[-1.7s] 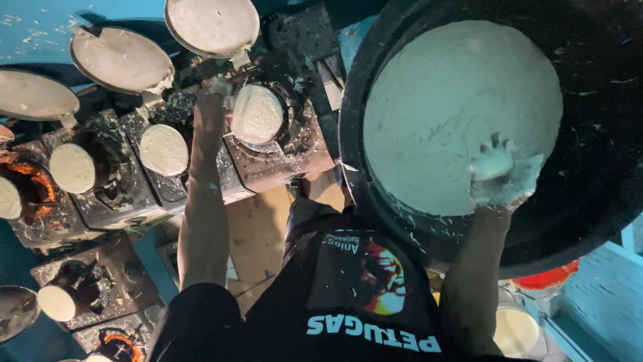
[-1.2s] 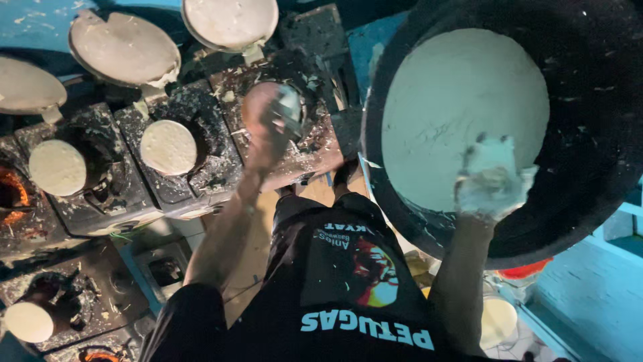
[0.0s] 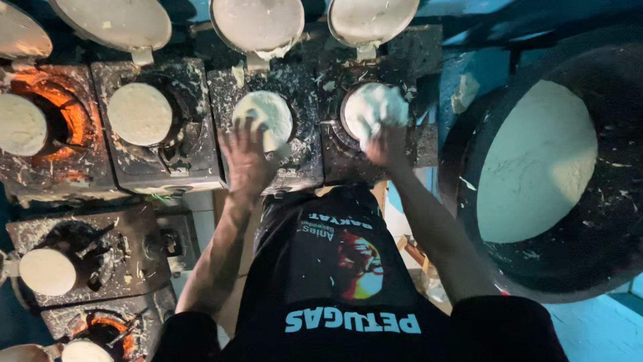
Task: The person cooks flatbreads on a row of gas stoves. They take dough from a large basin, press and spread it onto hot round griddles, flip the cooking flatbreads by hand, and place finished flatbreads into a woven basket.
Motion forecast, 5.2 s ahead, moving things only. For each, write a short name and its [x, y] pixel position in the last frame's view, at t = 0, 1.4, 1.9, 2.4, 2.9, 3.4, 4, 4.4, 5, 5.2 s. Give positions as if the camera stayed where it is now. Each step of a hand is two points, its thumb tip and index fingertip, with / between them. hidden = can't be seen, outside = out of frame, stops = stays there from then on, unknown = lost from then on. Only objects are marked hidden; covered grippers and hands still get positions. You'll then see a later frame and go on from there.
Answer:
lump of white dough: [378, 107] [388, 92] [415, 105] [373, 126] [252, 119] [247, 126] [249, 136] [265, 120] [346, 54] [306, 100]
stack of thin round flatbreads: [262, 121] [261, 119] [262, 120] [230, 100] [139, 112] [149, 111] [147, 111] stops
left hand: [279, 147]/[260, 124] [279, 154]/[268, 126] [278, 156]/[269, 131] [211, 115]/[209, 106] [148, 135]/[145, 119] [146, 141]/[150, 124] [174, 146]/[156, 118] [172, 147]/[155, 122] [174, 123]/[152, 114] [185, 125]/[149, 108]
right hand: [358, 127]/[360, 111] [362, 103]/[373, 84] [448, 94]/[446, 71] [382, 124]/[375, 110] [232, 140]/[237, 116] [233, 140]/[240, 115] [234, 150]/[243, 125] [248, 132]/[257, 108] [318, 68]/[324, 57] [309, 76]/[306, 70]

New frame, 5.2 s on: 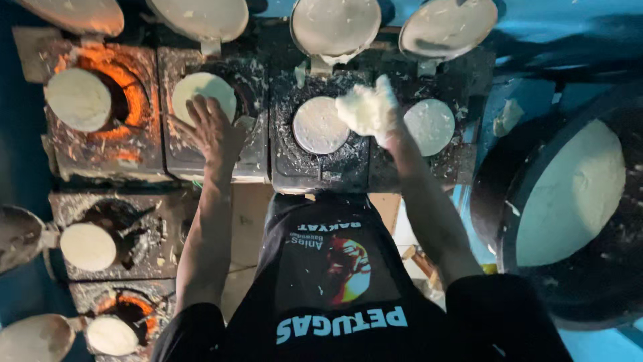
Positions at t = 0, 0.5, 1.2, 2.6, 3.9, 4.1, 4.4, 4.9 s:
lump of white dough: [365, 109] [384, 107] [196, 87] [227, 96] [185, 73] [175, 85] [85, 81] [73, 64]
stack of thin round flatbreads: [204, 100] [193, 95] [79, 244] [68, 241] outside outside [81, 243] [95, 238]
left hand: [239, 118]/[210, 98] [188, 101]/[184, 95] [100, 252]/[88, 245] [90, 228]/[72, 217] outside [8, 222]/outside [107, 257]/[92, 248] [128, 257]/[109, 247]
right hand: [375, 87]/[367, 79] [396, 77]/[366, 83] [181, 111]/[186, 88] [205, 111]/[213, 91] [173, 54]/[166, 54] [157, 110]/[158, 101] [97, 109]/[92, 102] [87, 104]/[71, 82]

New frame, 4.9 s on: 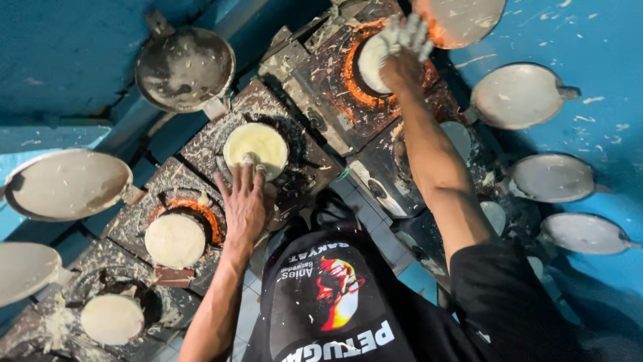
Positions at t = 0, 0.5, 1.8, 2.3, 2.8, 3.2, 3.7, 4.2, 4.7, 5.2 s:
lump of white dough: [400, 42] [388, 50] [354, 136] [244, 136] [249, 134] [269, 133] [254, 144] [287, 126] [349, 158] [267, 214]
stack of thin round flatbreads: [255, 151] [253, 152] [191, 170] [173, 234] [176, 234] [177, 233] [178, 233] [176, 232] [177, 231] [109, 284]
left hand: [265, 191]/[258, 169] [276, 176]/[262, 161] [168, 192]/[167, 184] [190, 254]/[177, 241] [194, 253]/[185, 241] [205, 251]/[188, 241] [211, 254]/[192, 242] [222, 224]/[187, 228] [221, 226]/[184, 227] [108, 305]/[95, 295]
right hand: [369, 67]/[373, 42] [377, 58]/[386, 39] [370, 95]/[338, 105] [225, 157]/[231, 144] [233, 157]/[246, 141] [238, 154]/[252, 133] [243, 158]/[254, 133] [302, 83]/[267, 101] [347, 144]/[338, 154] [255, 200]/[242, 200]

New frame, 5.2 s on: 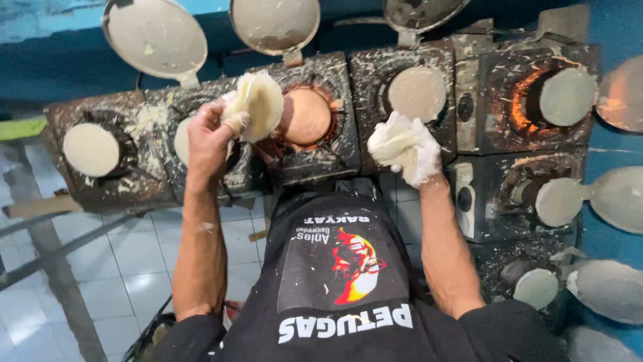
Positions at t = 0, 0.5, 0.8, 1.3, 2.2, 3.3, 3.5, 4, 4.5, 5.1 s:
lump of white dough: [402, 146] [297, 99] [315, 106] [318, 104] [293, 116] [335, 129] [305, 144] [190, 134] [202, 140] [218, 128]
stack of thin round flatbreads: [257, 106] [205, 140] [206, 142] [208, 141] [202, 139] [160, 137] [49, 121] [88, 147] [90, 147] [93, 145]
left hand: [245, 121]/[239, 106] [213, 169]/[205, 154] [220, 176]/[212, 156] [242, 155]/[217, 139] [227, 145]/[204, 137] [146, 136]/[142, 131] [60, 143]/[46, 134] [100, 178]/[92, 164] [104, 172]/[97, 151] [108, 154]/[103, 152]
right hand: [408, 126]/[387, 122] [290, 116]/[278, 95] [307, 124]/[312, 99] [284, 120]/[291, 112] [307, 115]/[303, 91] [343, 105]/[324, 98] [303, 120]/[293, 114] [180, 155]/[169, 132] [183, 156]/[180, 130] [189, 133]/[196, 119]

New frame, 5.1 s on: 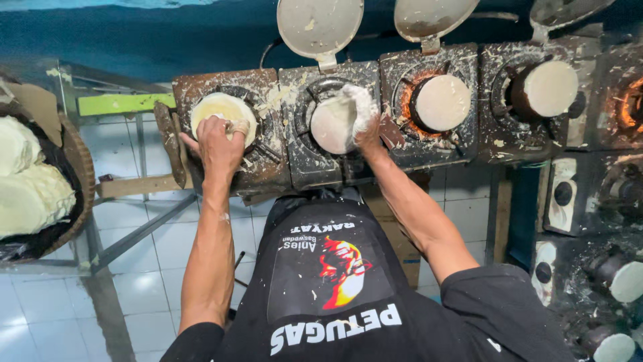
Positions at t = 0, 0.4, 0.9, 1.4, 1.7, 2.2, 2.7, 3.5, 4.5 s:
lump of white dough: [354, 111] [349, 108] [376, 111] [368, 115] [361, 133] [248, 160] [203, 167] [230, 159] [255, 120]
stack of thin round flatbreads: [223, 121] [222, 123] [221, 124] [217, 121] [225, 123] [63, 126] outside outside outside
left hand: [239, 131]/[231, 128] [236, 130]/[229, 127] [247, 136]/[230, 129] [243, 134]/[224, 125] [256, 136]/[237, 123] [39, 142]/[50, 133] outside outside [116, 159]/[136, 153]
right hand: [326, 114]/[329, 101] [324, 117]/[331, 99] [412, 82]/[380, 83] [374, 86]/[345, 102] [374, 100]/[340, 115] [268, 134]/[234, 133] [212, 133]/[185, 143] [235, 136]/[222, 142] [240, 145]/[253, 127]

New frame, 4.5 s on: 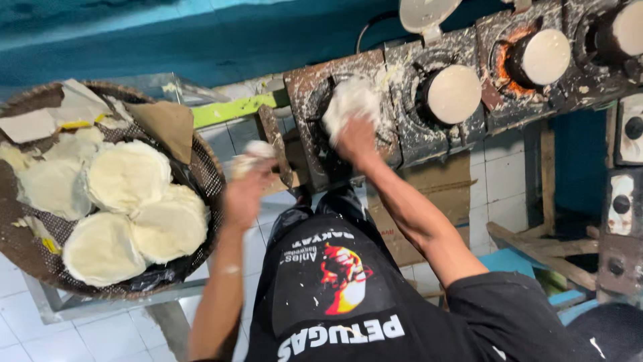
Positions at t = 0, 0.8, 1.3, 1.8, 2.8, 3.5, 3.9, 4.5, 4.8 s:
lump of white dough: [352, 104] [341, 113] [430, 64] [384, 92] [549, 217] [637, 323] outside [585, 336] [591, 339]
left hand: [240, 164]/[252, 154] [290, 140]/[310, 135] [292, 141]/[306, 135] [291, 145]/[302, 139] [470, 198]/[473, 184] [606, 243]/[598, 241] outside outside outside
right hand: [340, 131]/[348, 111] [331, 119]/[336, 98] [434, 53]/[408, 54] [419, 61]/[394, 68] [577, 211]/[552, 200] outside/[641, 324] outside [583, 332]/[577, 333] [594, 344]/[593, 334]

